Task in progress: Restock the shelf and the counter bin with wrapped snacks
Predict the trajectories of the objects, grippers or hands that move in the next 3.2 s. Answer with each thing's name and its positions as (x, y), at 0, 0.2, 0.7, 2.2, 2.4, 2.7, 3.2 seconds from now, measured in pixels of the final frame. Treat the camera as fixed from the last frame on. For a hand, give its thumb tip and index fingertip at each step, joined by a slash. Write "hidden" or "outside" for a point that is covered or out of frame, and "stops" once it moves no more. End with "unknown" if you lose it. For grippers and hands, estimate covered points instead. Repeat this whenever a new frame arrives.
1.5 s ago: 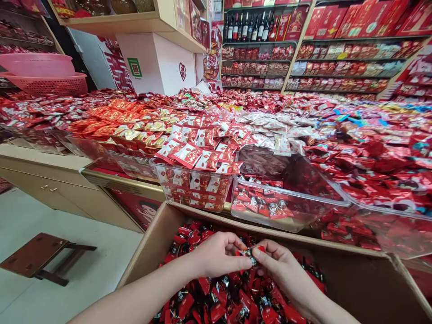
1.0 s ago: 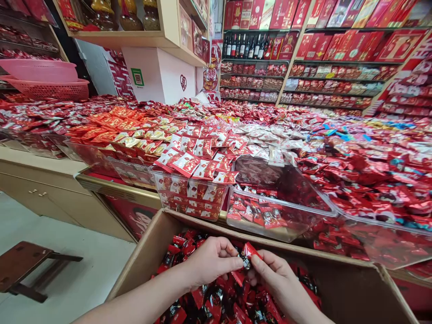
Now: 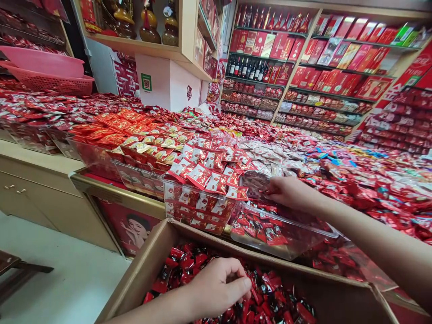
left hand: (252, 284)/(249, 293) (243, 298)/(248, 299) (244, 319)/(252, 314) unknown
right hand: (273, 195)/(275, 195) (264, 202)/(263, 201) (263, 215)/(263, 210) unknown

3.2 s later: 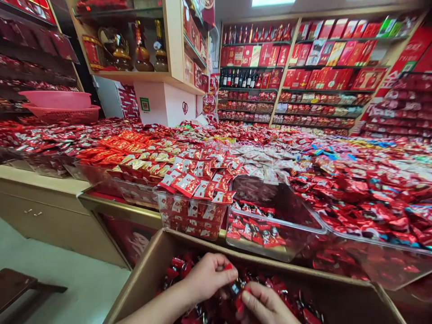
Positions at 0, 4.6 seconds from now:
left hand: (242, 275)/(235, 278) (239, 294)/(236, 285)
right hand: (243, 288)/(240, 307) (240, 302)/(241, 301)

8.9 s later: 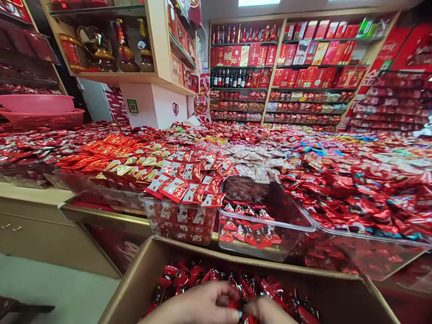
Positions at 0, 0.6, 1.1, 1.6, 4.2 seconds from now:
red and black wrapped candies: (242, 313) (241, 290) (240, 300) hidden hidden
left hand: (240, 321)/(242, 304) (243, 290)/(239, 280) (238, 286)/(235, 278) (234, 275)/(236, 284) unknown
right hand: (243, 323)/outside (247, 291)/(242, 290) outside/(239, 284) unknown

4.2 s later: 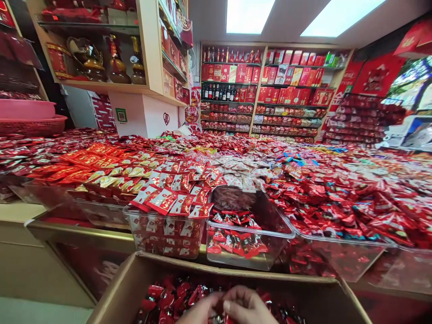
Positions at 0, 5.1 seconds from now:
right hand: (223, 308)/(224, 308) (218, 239)/(219, 238)

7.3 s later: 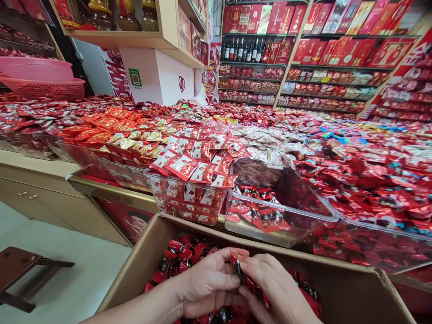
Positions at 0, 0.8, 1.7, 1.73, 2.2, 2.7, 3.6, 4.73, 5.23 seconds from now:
left hand: (244, 285)/(248, 258) (243, 299)/(243, 285) (246, 307)/(245, 291) (247, 307)/(245, 291) (251, 311)/(245, 295) (251, 308)/(245, 295) (248, 311)/(246, 294) (237, 303)/(239, 290) (240, 308)/(240, 292)
right hand: (246, 285)/(238, 265) (271, 210)/(268, 208) (267, 225)/(271, 231) (267, 222)/(270, 227) (273, 216)/(267, 213) (266, 215)/(264, 212) (243, 221)/(248, 219) (269, 212)/(266, 211) (266, 210)/(267, 207)

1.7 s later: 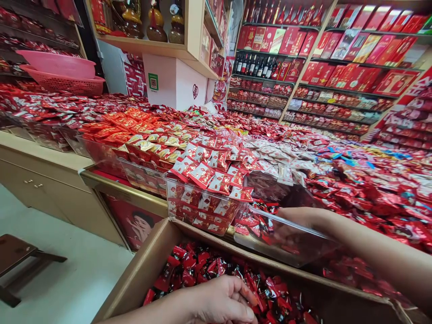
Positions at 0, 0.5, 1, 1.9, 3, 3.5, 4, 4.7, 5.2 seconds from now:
left hand: outside/(255, 308) outside/(254, 312) outside/(253, 312) outside/(254, 312) (246, 320)/(247, 306) outside/(248, 309) outside/(249, 310) outside/(251, 318) outside/(253, 322)
right hand: (279, 237)/(281, 243) (283, 232)/(277, 228) (277, 229)/(274, 226) (254, 233)/(258, 232) (279, 227)/(277, 226) (276, 224)/(278, 221) (269, 225)/(273, 224) (264, 196)/(269, 200) (267, 201)/(269, 201)

